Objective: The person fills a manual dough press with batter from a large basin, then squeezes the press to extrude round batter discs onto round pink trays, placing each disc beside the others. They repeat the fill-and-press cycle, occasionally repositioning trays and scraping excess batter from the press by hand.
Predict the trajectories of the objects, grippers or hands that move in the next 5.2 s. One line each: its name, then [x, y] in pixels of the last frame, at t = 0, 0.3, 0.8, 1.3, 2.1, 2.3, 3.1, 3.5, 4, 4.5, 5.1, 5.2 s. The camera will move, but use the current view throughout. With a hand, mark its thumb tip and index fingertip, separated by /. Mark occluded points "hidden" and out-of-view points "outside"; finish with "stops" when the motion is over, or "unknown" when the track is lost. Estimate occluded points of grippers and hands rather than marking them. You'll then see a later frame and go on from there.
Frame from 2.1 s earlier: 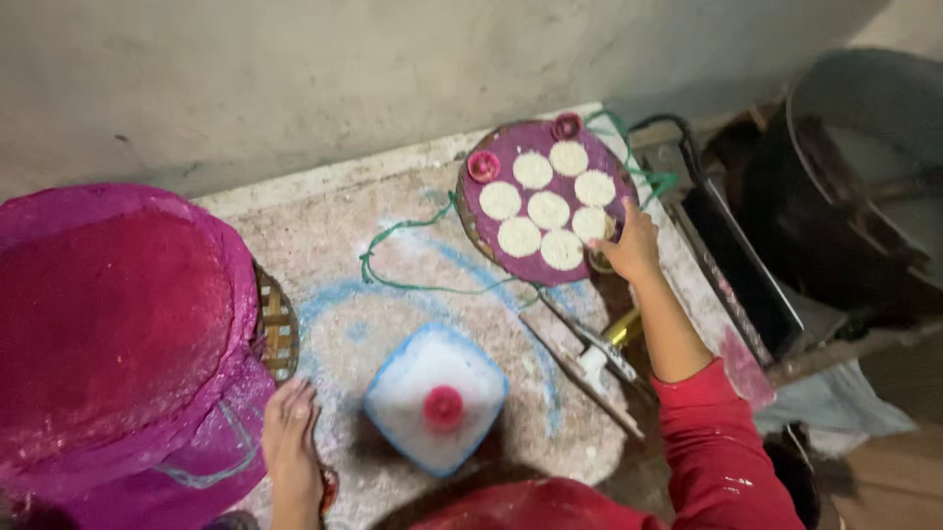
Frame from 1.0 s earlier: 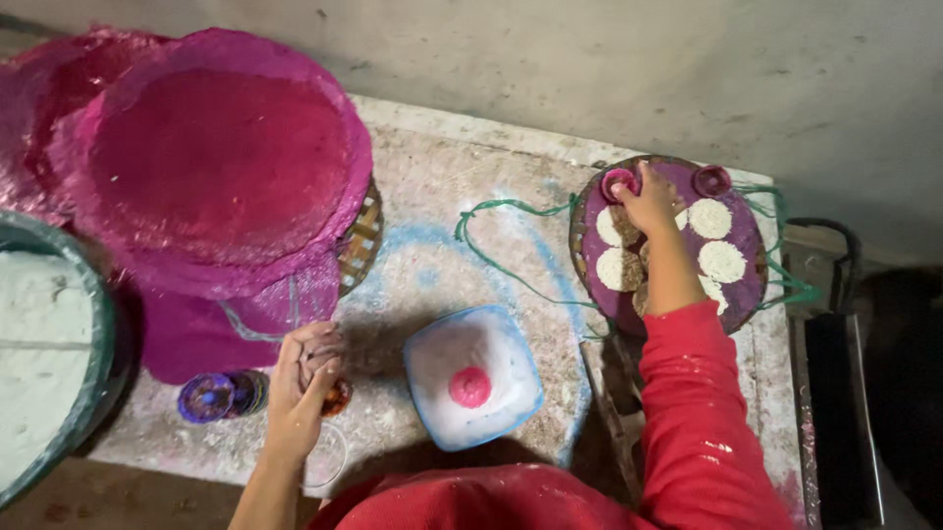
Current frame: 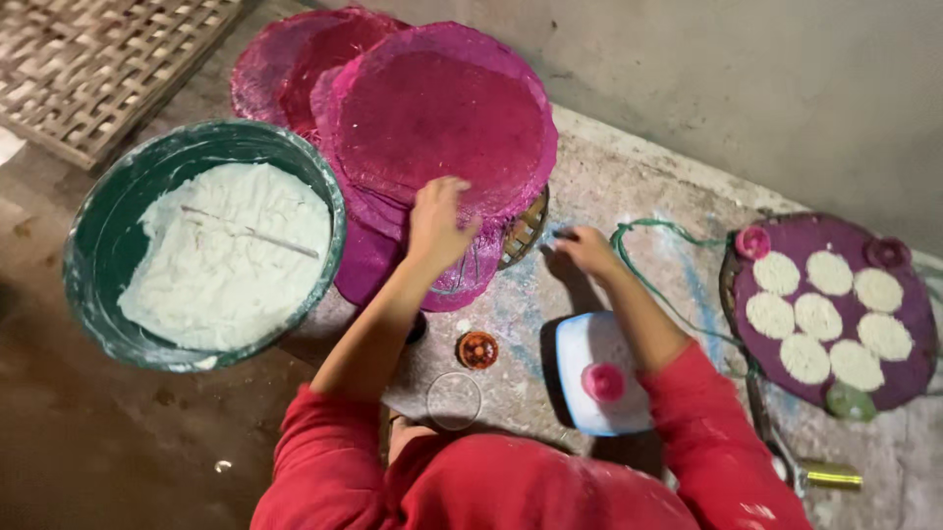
metal dough press with brass barrel: [781, 464] [781, 464] [781, 464] [781, 464] [756, 497] [781, 517] outside outside outside [881, 521] [576, 408] [586, 397]
white ring mold: [454, 400] [454, 400] [454, 400] [454, 400] [454, 400] [454, 400] [454, 400] [454, 400] [443, 412] [450, 429] [467, 411] [471, 407]
round woven bamboo tray: [523, 228] [509, 232] [606, 266] [601, 394] stops
round dark pink mesh liner: [439, 118] [439, 118] [439, 118] [406, 114] [596, 374] [593, 394] [592, 403] [590, 395] [601, 383] stops
magenta mesh liner with printed lettering: hidden hidden hidden hidden [550, 281] [551, 280] [464, 140] [443, 195] stops
left hand: [484, 214]/[469, 174] [439, 250]/[454, 154] [422, 213]/[437, 155] [428, 162]/[427, 162] [644, 481]/[636, 473] [632, 440]/[637, 433] [412, 116]/[307, 67] [556, 487]/[591, 438] [431, 399]/[428, 377] [425, 416]/[421, 410] [441, 269]/[527, 273] [450, 262]/[493, 282]
right hand: [538, 231]/[540, 230] [485, 183]/[484, 202] [700, 280]/[706, 284] [698, 503]/[689, 493] outside outside outside outside outside outside/[755, 511] [601, 459]/[564, 503] [606, 432]/[576, 486]

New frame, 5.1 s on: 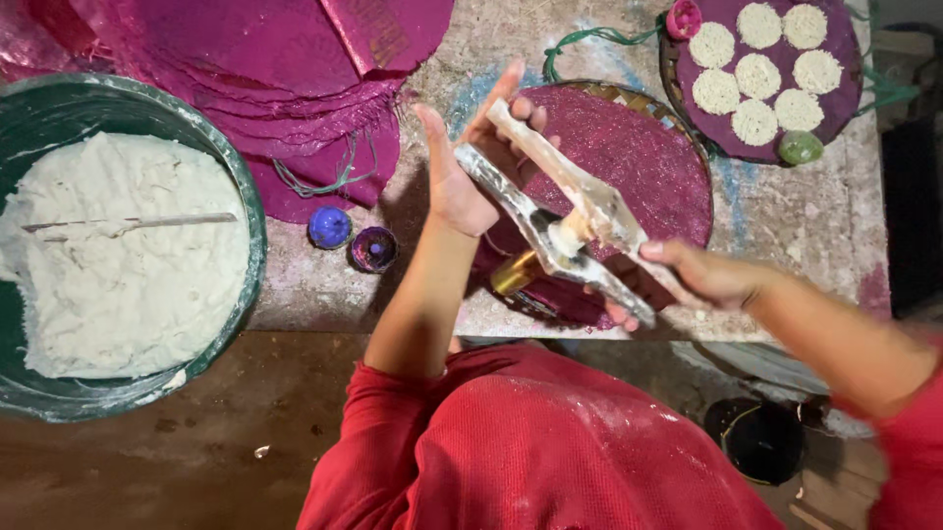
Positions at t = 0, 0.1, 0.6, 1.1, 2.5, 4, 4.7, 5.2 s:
metal dough press with brass barrel: [572, 233] [572, 218] [523, 195] [532, 175] [741, 177] outside outside outside
white ring mold: [489, 268] [492, 262] [509, 227] [509, 227] [527, 221] [437, 176] stops
flat wooden spatula stick: [130, 224] [130, 224] [130, 224] [130, 224] [130, 224] hidden outside outside
left hand: [415, 116]/[511, 82] [418, 108]/[478, 109] [393, 127]/[420, 136] [416, 92]/[437, 107] [528, 262]/[521, 172] [47, 377]/[89, 336] outside outside
right hand: [638, 246]/[614, 299] [636, 218]/[620, 280] [572, 202]/[596, 252] [577, 192]/[584, 217] [774, 246]/[694, 234] outside [31, 193]/outside outside

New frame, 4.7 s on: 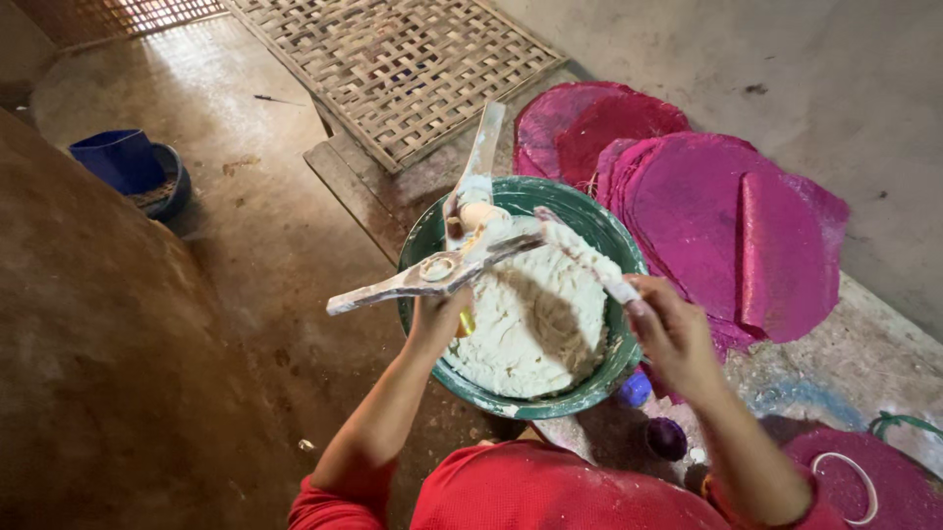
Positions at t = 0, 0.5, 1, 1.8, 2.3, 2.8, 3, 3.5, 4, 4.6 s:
metal dough press with brass barrel: [454, 258] [471, 265] [472, 264] [482, 315] [441, 257] [454, 285] [470, 300] [449, 266] [772, 501] outside
flat wooden spatula stick: [592, 262] [528, 282] [546, 279] [511, 327] [515, 316] [525, 302] [510, 308] [498, 305] [488, 303] [488, 303]
left hand: [467, 286]/[470, 274] [493, 279]/[479, 250] [483, 268]/[466, 237] [505, 342]/[506, 298] [465, 270]/[456, 239] [450, 272]/[434, 230] [477, 309]/[474, 266] [456, 303]/[465, 293] [750, 527]/[752, 489] outside
right hand: [635, 305]/[622, 285] [573, 317]/[560, 287] [563, 301]/[555, 278] [551, 349]/[540, 328] [541, 339]/[523, 308] [562, 330]/[547, 312] [545, 369]/[532, 310] [563, 319]/[559, 274] outside outside

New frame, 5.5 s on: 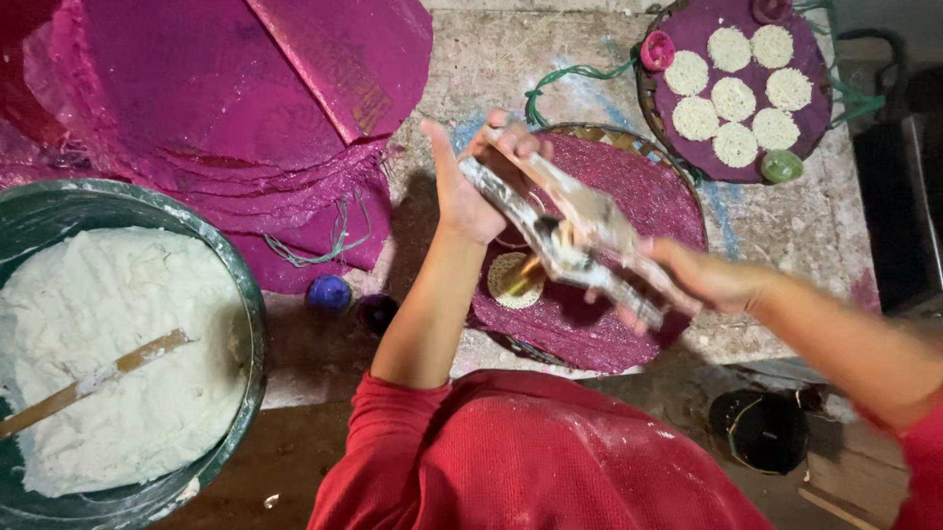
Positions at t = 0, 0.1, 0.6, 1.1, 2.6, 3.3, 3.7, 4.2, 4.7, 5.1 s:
metal dough press with brass barrel: [567, 238] [565, 206] [523, 187] [520, 166] [774, 222] [585, 496] outside [8, 520] outside outside
white ring mold: [510, 228] [510, 228] [510, 228] [510, 228] [520, 218] [551, 166] stops
left hand: [423, 120]/[499, 121] [421, 103]/[471, 119] [410, 121]/[437, 137] [399, 84]/[430, 105] [542, 247]/[512, 175] [569, 506]/[595, 455] [329, 496]/[352, 449] outside/[122, 487] outside outside
right hand: [632, 241]/[603, 299] [623, 196]/[605, 259] [578, 192]/[600, 240] [566, 178]/[580, 216] [794, 296]/[725, 278] [651, 494]/[674, 425] outside [9, 350]/outside outside outside

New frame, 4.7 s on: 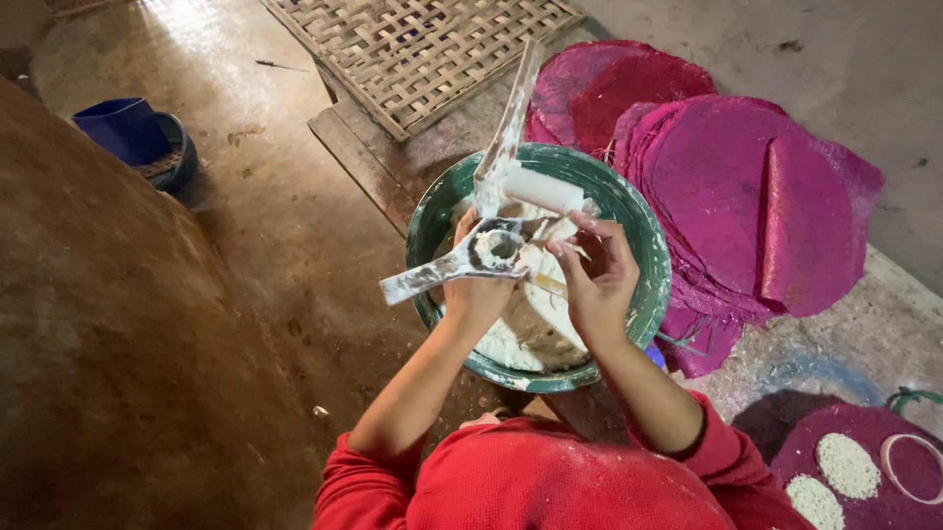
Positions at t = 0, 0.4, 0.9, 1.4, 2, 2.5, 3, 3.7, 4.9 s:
metal dough press with brass barrel: [497, 243] [502, 244] [455, 244] [418, 272] [424, 267] [529, 292] [510, 275] [524, 290] [521, 293]
flat wooden spatula stick: [542, 283] [542, 283] [542, 283] [495, 262] [554, 344] [619, 288] [619, 299] [579, 297] [544, 316]
left hand: [526, 254]/[501, 217] [525, 263]/[512, 223] [487, 249]/[446, 207] [448, 256]/[427, 237] [455, 250]/[423, 226] [534, 291]/[532, 244] [538, 299]/[541, 271] [548, 307]/[536, 261] [531, 323]/[537, 255]
right hand: [552, 247]/[573, 225] [528, 274]/[533, 236] [587, 249]/[559, 218] [551, 276]/[518, 258] [577, 352]/[554, 336] [649, 302]/[638, 298] [679, 323]/[664, 303] [660, 329]/[648, 310] [602, 343]/[587, 322]

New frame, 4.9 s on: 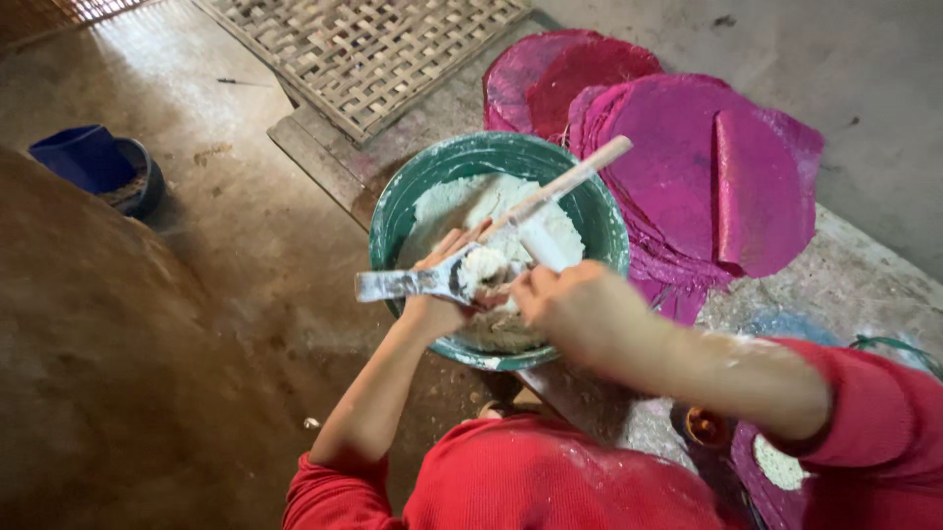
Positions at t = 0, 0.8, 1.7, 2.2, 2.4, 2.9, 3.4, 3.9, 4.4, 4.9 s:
metal dough press with brass barrel: [479, 268] [459, 223] [687, 388] [891, 510] outside outside outside outside outside [898, 507]
white ring mold: [894, 426] [894, 426] [894, 426] [894, 426] [894, 426] [894, 426] [894, 426] [894, 426] [837, 428] [889, 435]
round woven bamboo tray: hidden hidden [879, 509] [879, 509] [879, 509] [862, 509] [890, 505] [900, 495] stops
round dark pink mesh liner: [788, 478] [788, 478] [788, 478] [788, 478] [788, 478] outside outside [931, 500] [907, 496] [907, 496]
flat wooden spatula stick: [505, 290] [530, 272] [489, 258] stops
left hand: [492, 296]/[491, 230] [480, 242]/[466, 200] [663, 416]/[670, 382] outside [908, 445]/[925, 452] [813, 414]/[773, 408] [785, 423]/[780, 368] [889, 392]/[884, 376] [771, 448]/[828, 397] [895, 326]/outside
right hand: [554, 304]/[538, 286] [538, 270]/[531, 242] [878, 479]/[903, 358] outside outside outside outside outside outside outside

